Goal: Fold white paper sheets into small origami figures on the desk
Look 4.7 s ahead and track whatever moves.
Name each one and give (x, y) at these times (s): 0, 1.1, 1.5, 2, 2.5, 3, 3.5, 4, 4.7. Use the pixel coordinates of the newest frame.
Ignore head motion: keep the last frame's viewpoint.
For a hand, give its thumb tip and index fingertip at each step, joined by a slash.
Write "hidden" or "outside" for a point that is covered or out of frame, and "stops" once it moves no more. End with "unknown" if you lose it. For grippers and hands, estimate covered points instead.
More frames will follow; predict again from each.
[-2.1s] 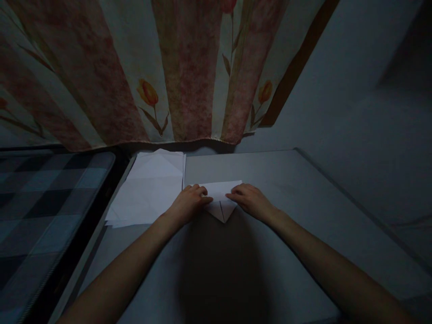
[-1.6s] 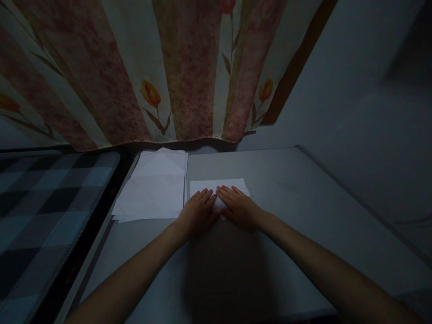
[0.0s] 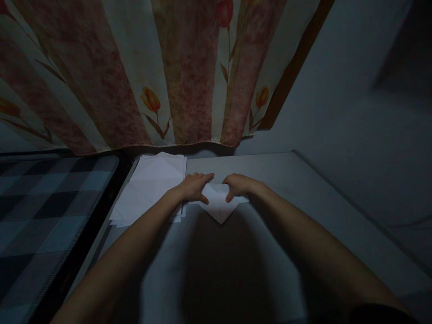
folded white origami paper: (218, 201) (216, 197) (217, 196) (215, 194) (215, 195) (215, 195) (215, 195) (214, 195) (206, 194)
stack of white paper sheets: (153, 187) (153, 187) (153, 187) (153, 187) (153, 187) (156, 180) (151, 182) (146, 184) (144, 186)
left hand: (207, 203)/(213, 177) (201, 204)/(202, 197) (203, 208)/(213, 204) (208, 227)/(213, 206) (153, 226)/(175, 199) (150, 207)/(168, 199) unknown
right hand: (226, 202)/(222, 189) (233, 203)/(237, 205) (230, 202)/(222, 193) (223, 229)/(214, 202) (222, 229)/(214, 202) unknown

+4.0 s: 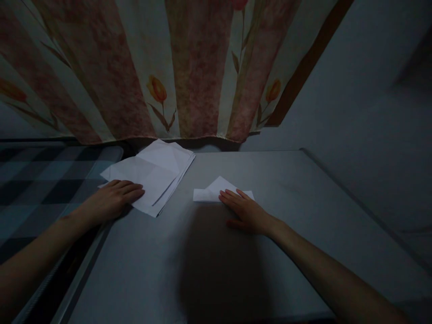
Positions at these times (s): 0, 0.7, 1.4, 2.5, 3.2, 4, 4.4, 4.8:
folded white origami paper: (219, 190) (211, 188) (211, 191) (212, 188) (212, 170) (214, 180) (212, 182) (215, 189)
left hand: (127, 200)/(145, 193) (212, 230)/(211, 198) (203, 231)/(206, 199) (202, 201)/(203, 199) (208, 182)/(209, 174) (207, 191)/(209, 176) (202, 184)/(200, 174) (195, 184)/(201, 180)
right hand: (226, 225)/(219, 197) (216, 233)/(210, 198) (221, 232)/(216, 197) (227, 197)/(222, 197) (217, 184)/(222, 166) (213, 185)/(212, 178) (220, 183)/(220, 175) (230, 182)/(225, 179)

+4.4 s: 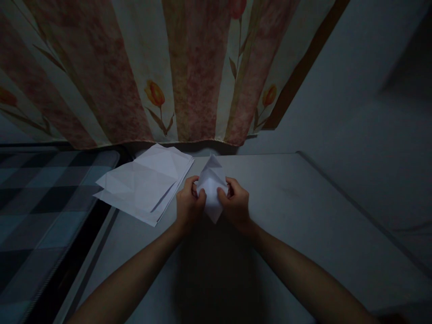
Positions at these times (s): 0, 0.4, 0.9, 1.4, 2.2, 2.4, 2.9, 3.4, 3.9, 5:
folded white origami paper: (212, 187) (215, 194) (214, 196) (213, 197) (214, 200) (214, 199) (214, 199) (214, 205) (213, 205) (215, 202)
left hand: (202, 190)/(199, 180) (195, 190)/(200, 185) (199, 207)/(209, 199) (210, 219)/(214, 201) (207, 211)/(215, 206) (210, 223)/(217, 207) (203, 206)/(211, 201) (203, 200)/(206, 193) (202, 202)/(206, 198) (203, 210)/(206, 211)
right hand: (220, 189)/(220, 180) (230, 187)/(225, 184) (235, 199)/(222, 196) (224, 225)/(216, 207) (226, 216)/(220, 202) (226, 213)/(220, 199) (227, 207)/(221, 196) (226, 201)/(228, 203) (225, 201)/(223, 194) (233, 206)/(224, 207)

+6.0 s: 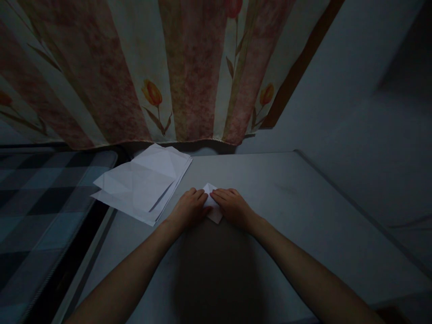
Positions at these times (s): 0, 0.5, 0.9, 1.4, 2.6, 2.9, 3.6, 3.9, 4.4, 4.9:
left hand: (209, 208)/(207, 201) (211, 209)/(215, 192) (210, 206)/(209, 189) (212, 211)/(215, 193) (211, 209)/(212, 195) (210, 208)/(212, 190) (200, 207)/(201, 189) (193, 205)/(199, 204) (203, 214)/(199, 204) (208, 207)/(207, 209)
right hand: (220, 204)/(208, 196) (217, 205)/(210, 200) (217, 206)/(211, 199) (218, 205)/(212, 189) (219, 205)/(211, 192) (218, 212)/(211, 196) (222, 200)/(217, 193) (228, 204)/(218, 204) (219, 214)/(219, 202) (218, 201)/(221, 194)

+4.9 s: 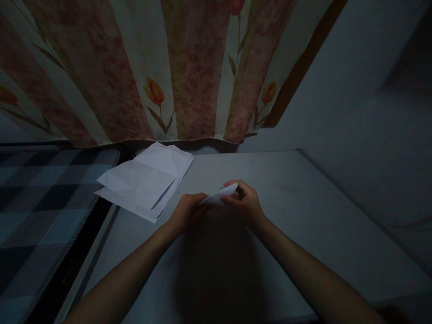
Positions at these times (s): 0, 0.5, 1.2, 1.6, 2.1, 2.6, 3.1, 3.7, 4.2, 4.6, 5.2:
folded white origami paper: (219, 194) (211, 189) (211, 192) (215, 196) (212, 205) (211, 208) (211, 208) (212, 208) (213, 201) (213, 201) (214, 210)
left hand: (209, 205)/(209, 207) (207, 195)/(207, 198) (217, 205)/(208, 199) (218, 211)/(213, 185) (202, 202)/(212, 193) (202, 217)/(205, 211) (204, 206)/(198, 206) (206, 205)/(207, 198) (208, 212)/(210, 210) (206, 206)/(207, 195) (213, 213)/(207, 210)
right hand: (220, 199)/(222, 192) (219, 196)/(221, 195) (213, 209)/(213, 186) (214, 207)/(212, 184) (220, 201)/(214, 191) (223, 213)/(216, 210) (219, 203)/(221, 201) (220, 205)/(217, 198) (225, 205)/(220, 208) (222, 203)/(218, 190) (216, 211)/(216, 205)

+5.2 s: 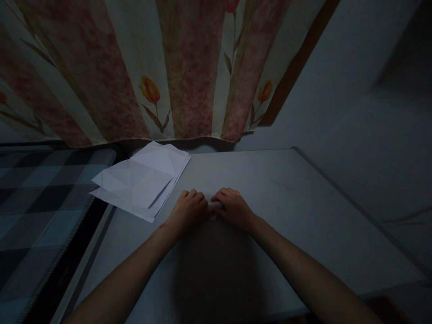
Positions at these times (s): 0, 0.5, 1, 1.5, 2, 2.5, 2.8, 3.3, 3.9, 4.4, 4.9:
folded white origami paper: (211, 208) (211, 205) (203, 198) (209, 192) (209, 195) (211, 203) stops
left hand: (211, 211)/(204, 208) (211, 207)/(206, 207) (198, 189)/(194, 198) (209, 198)/(203, 198) (214, 204)/(205, 195) (204, 203)/(208, 197) (201, 211)/(206, 208) (206, 206)/(203, 208) (207, 199)/(201, 198) (209, 204)/(204, 199) (210, 201)/(209, 197)
right hand: (214, 209)/(213, 203) (212, 207)/(214, 209) (222, 196)/(217, 192) (215, 201)/(211, 194) (210, 202)/(209, 191) (218, 200)/(211, 194) (220, 207)/(211, 205) (213, 207)/(215, 206) (213, 197)/(215, 195) (213, 200)/(214, 198) (210, 201)/(211, 198)

